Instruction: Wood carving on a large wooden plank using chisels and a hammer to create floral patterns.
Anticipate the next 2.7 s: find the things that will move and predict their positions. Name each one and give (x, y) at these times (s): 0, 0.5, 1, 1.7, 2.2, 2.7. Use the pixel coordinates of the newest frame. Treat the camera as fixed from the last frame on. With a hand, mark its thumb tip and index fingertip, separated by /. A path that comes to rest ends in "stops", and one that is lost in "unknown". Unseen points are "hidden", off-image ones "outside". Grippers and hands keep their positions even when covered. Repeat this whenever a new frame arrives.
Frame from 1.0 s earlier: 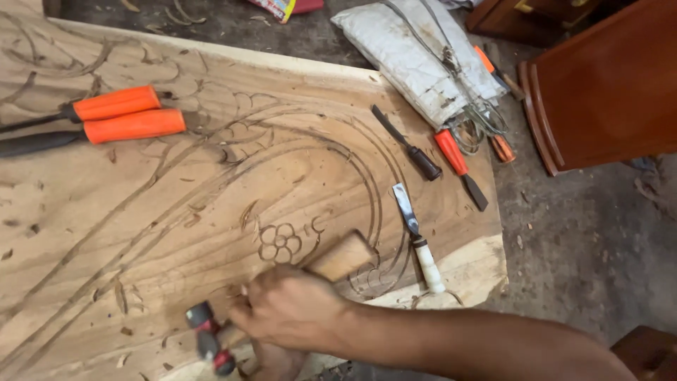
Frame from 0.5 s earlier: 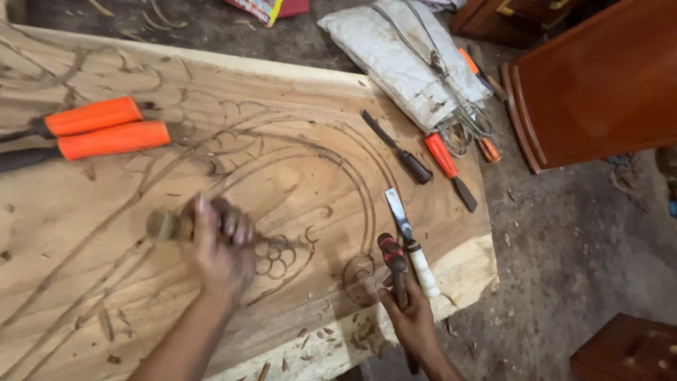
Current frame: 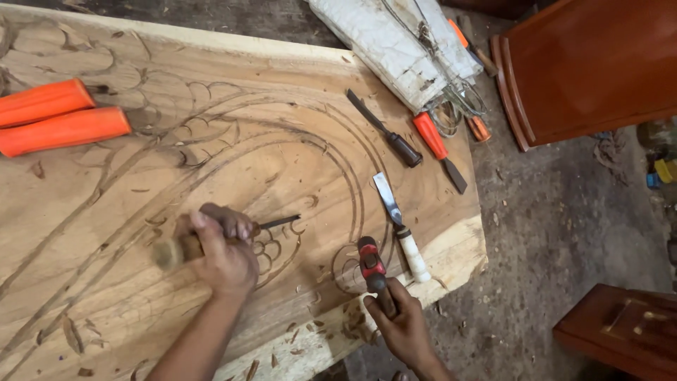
red and black ball-peen hammer with wooden handle: (380, 286) (330, 267) (222, 242) (237, 184) (203, 143) (224, 137)
narrow carving chisel with brown wooden handle: (222, 237) (238, 279) hidden hidden (232, 191) (234, 182)
left hand: (198, 212)/(210, 225) (242, 257)/(241, 264) (257, 232)/(243, 219) (216, 199)/(224, 183) (222, 164)/(225, 164) (233, 155)/(239, 169)
right hand: (368, 300)/(376, 299) (331, 260)/(324, 237) (210, 242)/(210, 235) (198, 184)/(174, 184) (204, 157)/(186, 135) (233, 145)/(199, 103)

